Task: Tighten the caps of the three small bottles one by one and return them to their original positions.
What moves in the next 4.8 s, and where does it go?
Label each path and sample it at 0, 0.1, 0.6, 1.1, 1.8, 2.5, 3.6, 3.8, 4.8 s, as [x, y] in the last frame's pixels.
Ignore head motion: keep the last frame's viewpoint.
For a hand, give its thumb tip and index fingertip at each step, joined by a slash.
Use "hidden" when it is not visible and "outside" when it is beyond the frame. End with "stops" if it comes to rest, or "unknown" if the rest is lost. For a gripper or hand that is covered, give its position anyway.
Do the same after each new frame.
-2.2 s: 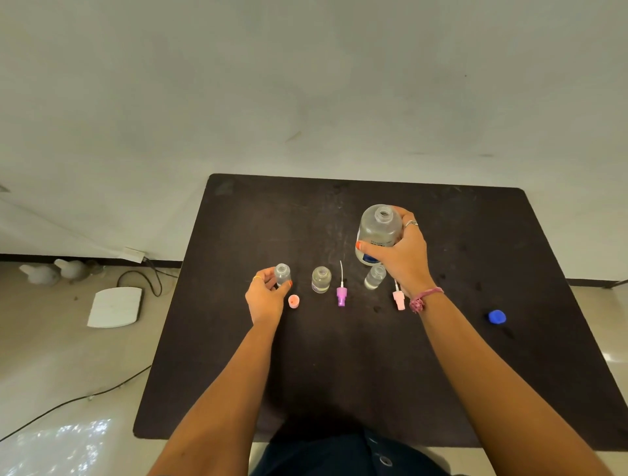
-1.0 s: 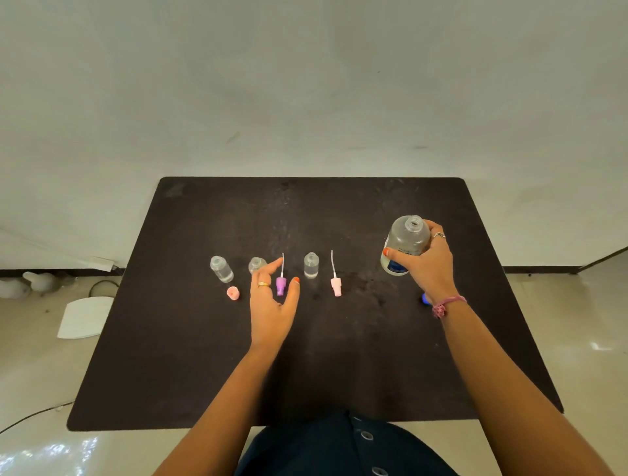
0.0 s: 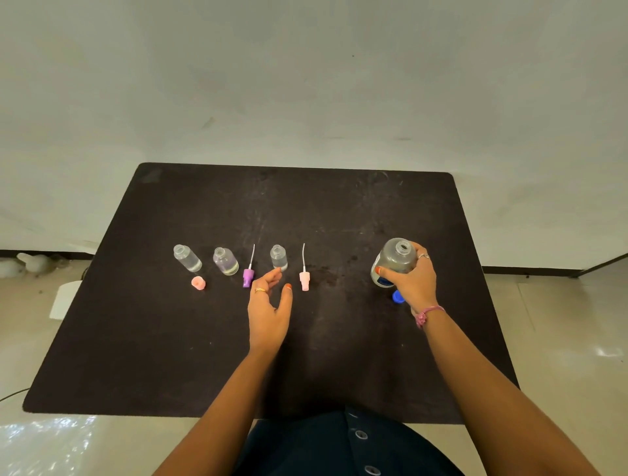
small clear spray bottle: [279, 257] [279, 257] [279, 257] [279, 257] [279, 258] [282, 249] [301, 119] [299, 91] [268, 10]
pink spray pump cap with tube: [304, 280] [304, 280] [304, 280] [304, 280] [303, 281] [319, 235] outside outside outside
left hand: [288, 286]/[280, 267] [289, 287]/[280, 267] [280, 285]/[267, 264] [276, 277]/[255, 256] [285, 268]/[274, 246] [292, 257]/[283, 239] [318, 126]/[293, 101] [317, 98]/[288, 69] [295, 12]/outside
right hand: [378, 272]/[402, 244] [377, 272]/[403, 243] [382, 283]/[423, 267] [327, 293]/[335, 271] [305, 286]/[296, 277] [321, 241]/[313, 233] outside outside outside

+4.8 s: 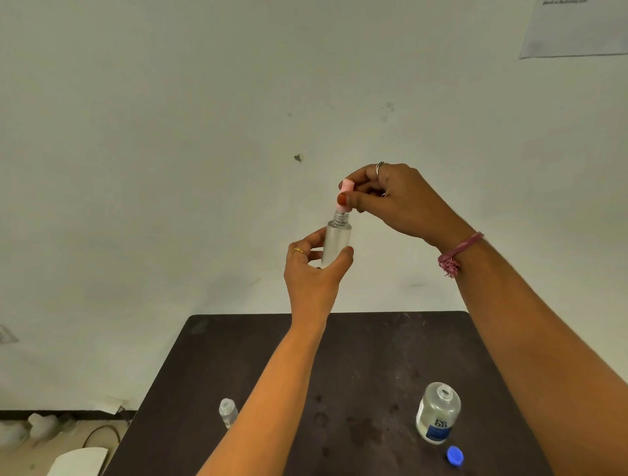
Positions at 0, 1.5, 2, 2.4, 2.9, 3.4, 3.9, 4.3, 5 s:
small clear spray bottle: [336, 241] [326, 248] [325, 249] [325, 252] [324, 254] [334, 255] [322, 260] [299, 260] [303, 291]
pink spray pump cap with tube: [345, 194] [332, 210] [331, 213] [331, 216] [329, 220] [333, 213] [319, 224] [297, 234] [304, 277]
left hand: [351, 241]/[325, 225] [339, 244]/[312, 231] [338, 246]/[312, 233] [338, 247]/[314, 235] [337, 250]/[311, 238] [326, 268]/[335, 256] [322, 271]/[318, 258] [302, 272]/[296, 262] [268, 303]/[265, 293]
right hand: [339, 194]/[341, 186] [317, 225]/[326, 197] [325, 227]/[325, 201] [318, 229]/[325, 209] [318, 232]/[325, 213] [331, 224]/[325, 210] [308, 233]/[312, 219] [288, 263]/[305, 242] [297, 294]/[309, 286]

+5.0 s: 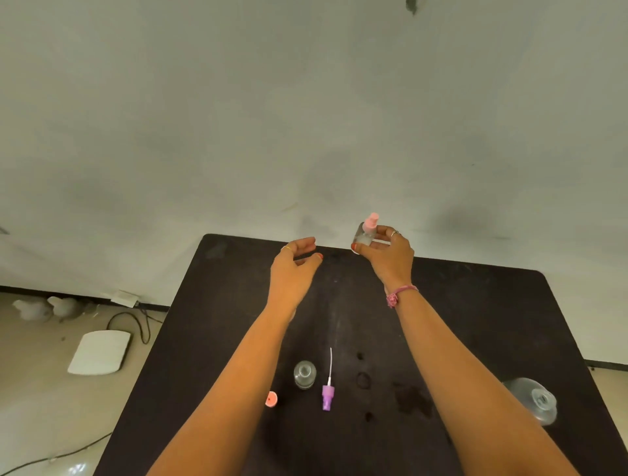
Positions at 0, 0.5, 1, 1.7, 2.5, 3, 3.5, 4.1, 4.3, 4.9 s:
small clear bottle with purple flower print: [305, 374] [305, 374] [305, 374] [305, 374] [305, 373] [305, 371] [304, 344] [302, 275] [303, 253] [307, 228]
small clear spray bottle: [363, 238] [347, 243] [345, 244] [344, 250] stops
pink spray pump cap with tube: [371, 222] [351, 231] [348, 232] stops
purple spray pump cap with tube: [328, 396] [328, 396] [328, 396] [328, 396] [328, 395] [337, 396] [372, 325] [396, 191] [398, 117] [317, 129]
left hand: [320, 254]/[314, 237] [300, 255]/[298, 242] [293, 266]/[293, 254] [298, 316]/[299, 299] [311, 393]/[295, 351] [317, 385]/[304, 358] [319, 357]/[303, 324] [324, 295]/[292, 257] [324, 279]/[290, 236] [332, 258]/[282, 199]
right hand: [355, 240]/[369, 230] [338, 250]/[352, 241] [337, 252]/[350, 242] [348, 331]/[347, 317] [333, 413]/[315, 387] [338, 402]/[325, 384] [372, 335]/[369, 312] [393, 210]/[398, 162] [400, 142]/[402, 62] [297, 156]/[305, 101]

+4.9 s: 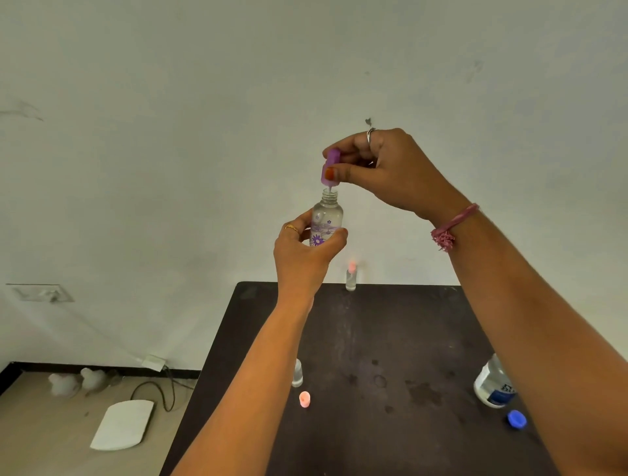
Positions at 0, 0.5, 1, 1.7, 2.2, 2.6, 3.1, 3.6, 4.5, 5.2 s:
small clear bottle with purple flower print: [327, 220] [326, 219] [328, 230] [325, 234] [329, 235] [327, 239] [330, 240] [331, 239] [326, 256] [328, 277]
purple spray pump cap with tube: [331, 167] [331, 178] [331, 193] [326, 197] [330, 199] [328, 203] [333, 207] [334, 209] [326, 240] [329, 265]
left hand: [341, 227]/[314, 207] [341, 218]/[315, 202] [343, 232]/[318, 214] [340, 234]/[314, 218] [342, 234]/[317, 220] [341, 238]/[317, 223] [346, 239]/[322, 226] [347, 238]/[323, 225] [338, 264]/[323, 250] [305, 287]/[303, 278]
right hand: [326, 172]/[326, 159] [314, 177]/[331, 174] [323, 204]/[324, 179] [322, 214]/[323, 186] [319, 210]/[323, 189] [325, 213]/[326, 197] [330, 216]/[333, 198] [338, 219]/[339, 202] [324, 269]/[334, 255] [324, 285]/[334, 280]

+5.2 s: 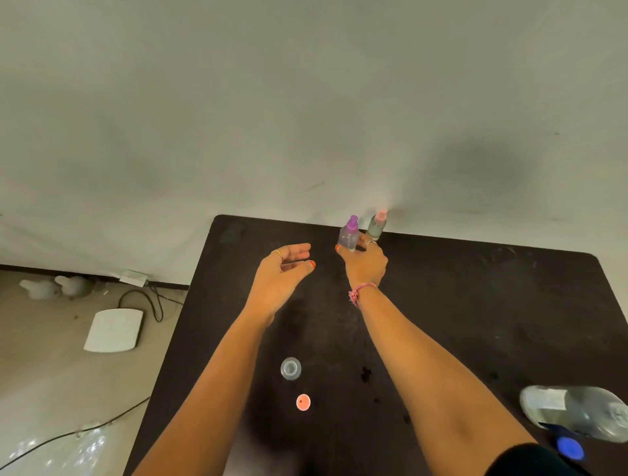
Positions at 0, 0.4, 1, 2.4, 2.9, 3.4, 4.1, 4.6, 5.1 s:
small clear cylindrical bottle: [290, 369] [290, 369] [290, 369] [290, 369] [291, 366] [293, 362] [315, 343] [359, 313] [388, 294]
pink screw cap: [303, 401] [303, 401] [303, 401] [303, 401] [311, 403] [345, 385] [401, 346] [526, 274] hidden
left hand: [313, 262]/[310, 244] [308, 265]/[307, 248] [301, 273]/[300, 257] [294, 393]/[276, 353] [301, 385]/[287, 354] [304, 380]/[290, 352] [336, 375]/[305, 330] [402, 368]/[338, 282] [452, 367]/[357, 248]
right hand: [339, 243]/[353, 234] [338, 235]/[348, 230] [337, 232]/[349, 228] [300, 428]/[306, 388] [308, 416]/[310, 400] [339, 398]/[347, 387] [392, 374]/[403, 337] [555, 372]/[536, 230] unknown

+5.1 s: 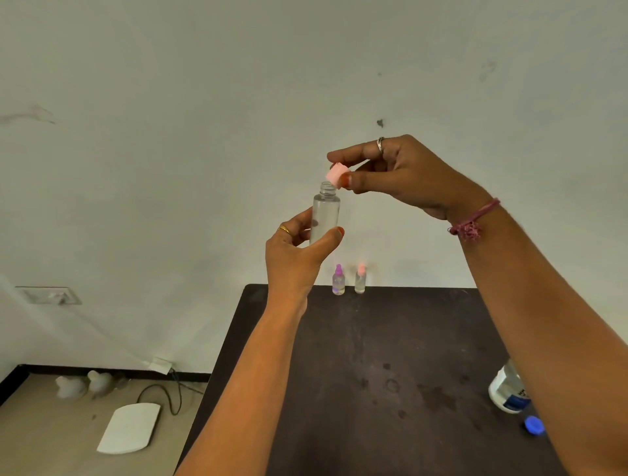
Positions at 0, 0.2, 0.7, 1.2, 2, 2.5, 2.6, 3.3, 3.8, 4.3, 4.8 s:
small clear cylindrical bottle: [325, 216] [326, 212] [329, 207] [331, 209] [332, 215] [330, 217] [331, 218] [324, 222] [313, 236] [316, 272] [316, 286]
pink screw cap: [338, 175] [332, 174] [335, 172] [335, 175] [337, 182] [333, 185] [335, 186] [325, 193] [313, 214] [320, 260] [318, 278]
left hand: [338, 224]/[316, 205] [339, 219]/[318, 200] [342, 216]/[323, 198] [345, 216]/[322, 199] [346, 218]/[322, 203] [343, 221]/[320, 208] [344, 223]/[321, 208] [337, 224]/[317, 214] [320, 253]/[305, 232] [298, 287]/[289, 275] [290, 300]/[287, 291]
right hand: [344, 179]/[331, 156] [335, 176]/[322, 157] [338, 153]/[327, 148] [333, 179]/[326, 166] [331, 178]/[330, 161] [327, 182]/[322, 168] [333, 184]/[321, 173] [320, 206]/[328, 185] [307, 244]/[319, 238] [310, 276]/[318, 277] [313, 289]/[320, 286]

